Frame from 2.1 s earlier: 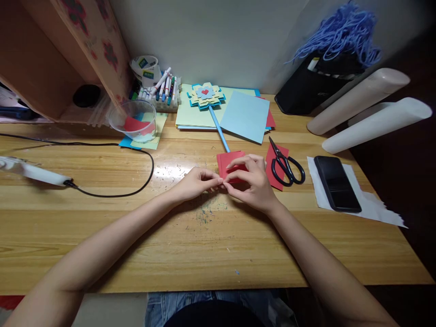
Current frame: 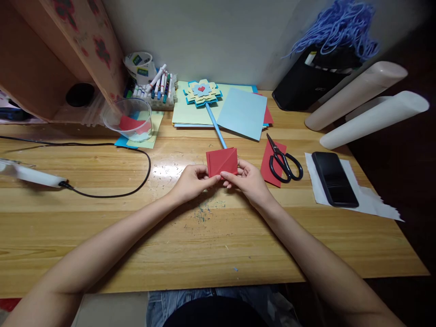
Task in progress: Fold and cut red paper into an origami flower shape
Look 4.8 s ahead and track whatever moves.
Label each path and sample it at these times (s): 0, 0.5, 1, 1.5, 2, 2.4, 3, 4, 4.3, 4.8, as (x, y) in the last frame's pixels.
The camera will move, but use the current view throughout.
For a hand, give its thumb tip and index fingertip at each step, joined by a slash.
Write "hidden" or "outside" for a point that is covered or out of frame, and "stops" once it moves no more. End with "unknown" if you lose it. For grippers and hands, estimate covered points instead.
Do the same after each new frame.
creased red origami paper: (222, 163) (222, 163) (217, 159) (215, 160) (214, 160) (217, 165) (215, 163) (219, 161) (220, 160) (232, 153)
right hand: (221, 174)/(224, 168) (225, 174)/(222, 169) (232, 167)/(238, 161) (231, 181)/(225, 175) (233, 178)/(224, 175) (228, 179)/(226, 180) (234, 177)/(234, 181) (246, 127)/(224, 92) (243, 142)/(236, 145) (244, 163)/(242, 163)

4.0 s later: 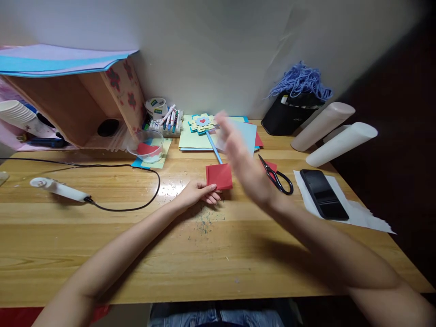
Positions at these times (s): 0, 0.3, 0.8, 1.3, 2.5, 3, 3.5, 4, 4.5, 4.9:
creased red origami paper: (219, 179) (220, 178) (229, 172) (216, 187) (226, 179) (228, 180) (230, 181) (225, 188) (224, 191) (222, 188)
right hand: (231, 155)/(217, 134) (236, 163)/(232, 165) (239, 180)/(238, 180) (230, 194)/(224, 190) (252, 172)/(249, 176) (253, 169)/(256, 177) (241, 177)/(236, 174) (233, 185)/(232, 181) (232, 189)/(231, 183) (231, 187)/(228, 181)

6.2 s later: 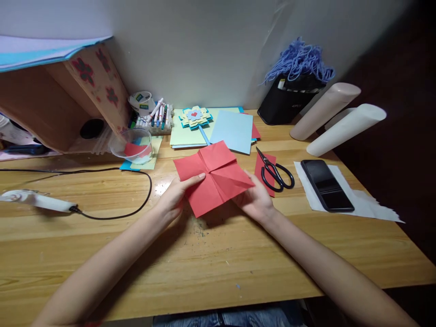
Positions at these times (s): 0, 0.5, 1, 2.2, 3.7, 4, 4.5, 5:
creased red origami paper: (213, 176) (221, 173) (228, 177) (212, 185) (221, 185) stops
left hand: (207, 176)/(205, 168) (211, 180)/(215, 176) (205, 180)/(216, 178) (208, 181)/(210, 177) (216, 191)/(213, 181) (215, 188)/(214, 172) (216, 188)/(214, 177) (215, 189)/(211, 177)
right hand: (242, 171)/(227, 176) (232, 178)/(224, 175) (233, 177)/(232, 171) (225, 194)/(212, 187) (230, 187)/(230, 177) (232, 185)/(232, 175) stops

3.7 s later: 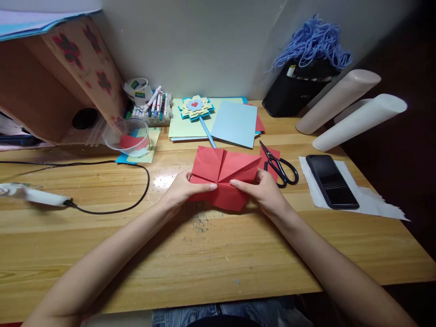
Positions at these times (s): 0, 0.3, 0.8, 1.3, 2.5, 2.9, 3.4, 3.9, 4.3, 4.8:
creased red origami paper: (222, 180) (221, 180) (221, 182) (221, 182) (205, 178) (209, 183) (218, 170) (210, 200) (234, 149) (220, 152)
left hand: (217, 187)/(214, 175) (216, 183)/(214, 166) (218, 184)/(214, 172) (216, 185)/(212, 172) (200, 171)/(201, 170) (203, 179)/(204, 172) (199, 164)/(202, 159) (205, 171)/(207, 170) (213, 149)/(235, 162) (227, 157)/(220, 149)
right hand: (232, 183)/(232, 172) (234, 181)/(234, 170) (234, 183)/(236, 172) (236, 182)/(235, 172) (240, 186)/(222, 182) (234, 177)/(227, 172) (239, 171)/(234, 164) (237, 183)/(233, 182) (252, 160)/(252, 161) (275, 169)/(280, 166)

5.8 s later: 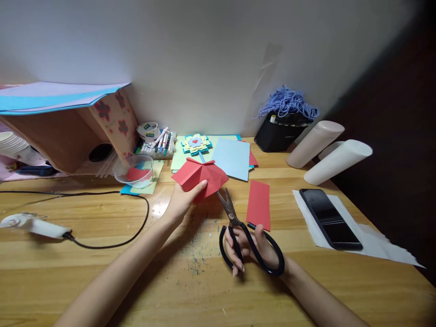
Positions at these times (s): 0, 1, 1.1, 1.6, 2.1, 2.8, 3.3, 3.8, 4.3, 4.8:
creased red origami paper: (201, 177) (204, 184) (204, 184) (205, 184) (207, 187) (208, 187) (210, 189) (211, 192) stops
left hand: (207, 182)/(202, 175) (209, 187)/(206, 178) (209, 187)/(207, 179) (210, 188)/(206, 178) (213, 190)/(209, 180) (214, 191)/(211, 183) (215, 192)/(214, 183) (218, 197)/(216, 186) (220, 200)/(221, 189) (220, 202)/(222, 192)
right hand: (261, 225)/(232, 246) (254, 223)/(236, 242) (254, 223)/(236, 242) (257, 222)/(235, 244) (257, 223)/(237, 242) (259, 224)/(236, 243) (252, 224)/(237, 243) (257, 222)/(237, 242) (256, 220)/(235, 241) (253, 225)/(235, 241)

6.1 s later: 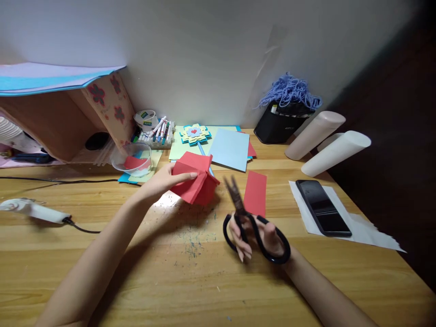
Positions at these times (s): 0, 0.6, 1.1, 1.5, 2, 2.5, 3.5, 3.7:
creased red origami paper: (196, 179) (216, 228) (245, 179) (230, 182) (185, 170) (192, 176) (195, 182) (195, 181)
black-handled scissors: (245, 221) (256, 202) (279, 197) (262, 199) (235, 223) (236, 220) (239, 227) (239, 226)
left hand: (197, 177)/(199, 173) (210, 206)/(213, 195) (231, 218)/(232, 216) (216, 182)/(215, 190) (186, 164)/(185, 181) (195, 175)/(187, 192) (202, 179)/(193, 196) (202, 178)/(191, 196)
right hand: (268, 223)/(239, 230) (231, 213)/(244, 208) (254, 191)/(256, 184) (244, 195)/(242, 196) (219, 236)/(229, 228) (219, 229)/(234, 227) (245, 227)/(231, 239) (245, 228)/(231, 238)

